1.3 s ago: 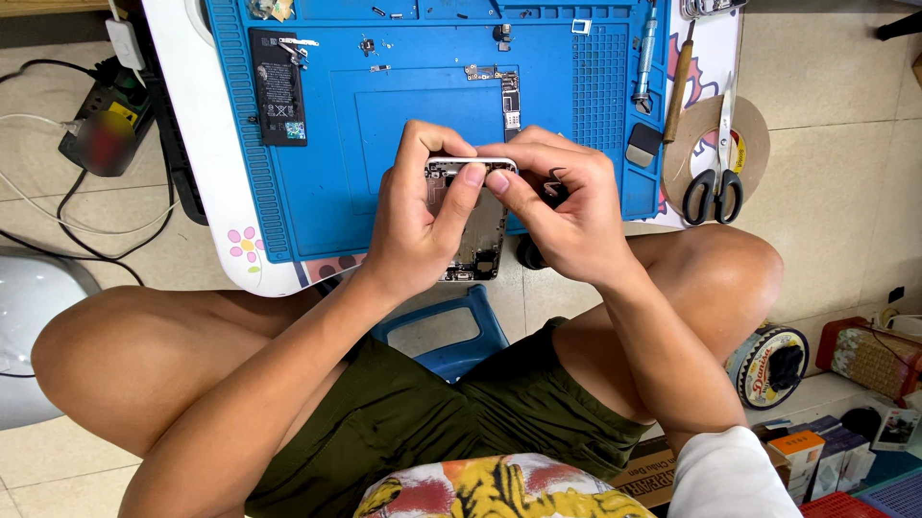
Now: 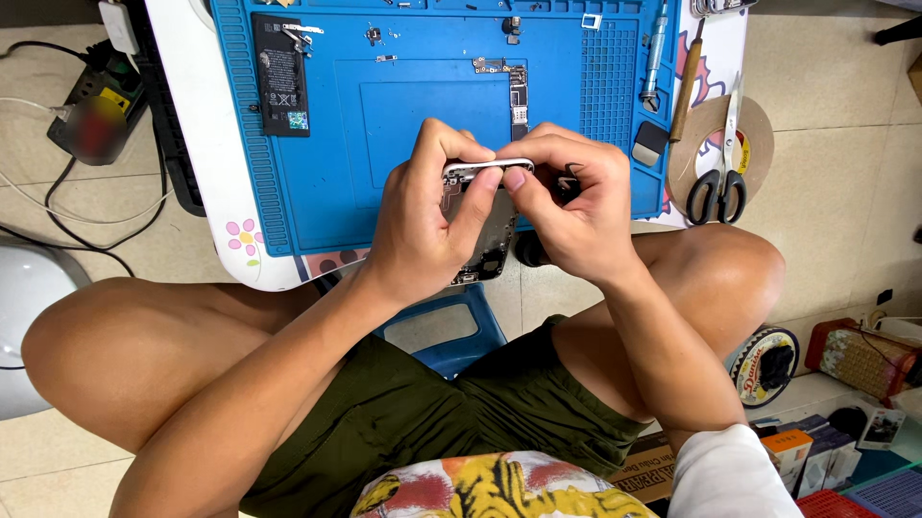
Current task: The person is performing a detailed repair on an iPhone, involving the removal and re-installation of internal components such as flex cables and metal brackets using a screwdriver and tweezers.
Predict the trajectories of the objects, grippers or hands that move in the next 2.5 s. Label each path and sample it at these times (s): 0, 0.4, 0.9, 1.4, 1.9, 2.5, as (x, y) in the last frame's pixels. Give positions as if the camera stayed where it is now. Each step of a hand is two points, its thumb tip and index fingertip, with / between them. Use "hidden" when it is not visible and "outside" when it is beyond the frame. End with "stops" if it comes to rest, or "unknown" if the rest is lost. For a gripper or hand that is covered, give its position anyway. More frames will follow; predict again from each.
left hand: (488, 168)/(479, 160) (493, 172)/(494, 159) (486, 175)/(491, 169) (484, 180)/(483, 173) (487, 179)/(472, 144) (494, 199)/(484, 157)
right hand: (504, 164)/(489, 161) (506, 164)/(490, 165) (499, 167)/(481, 173) (497, 173)/(480, 181) (503, 164)/(483, 170) (504, 180)/(497, 171)

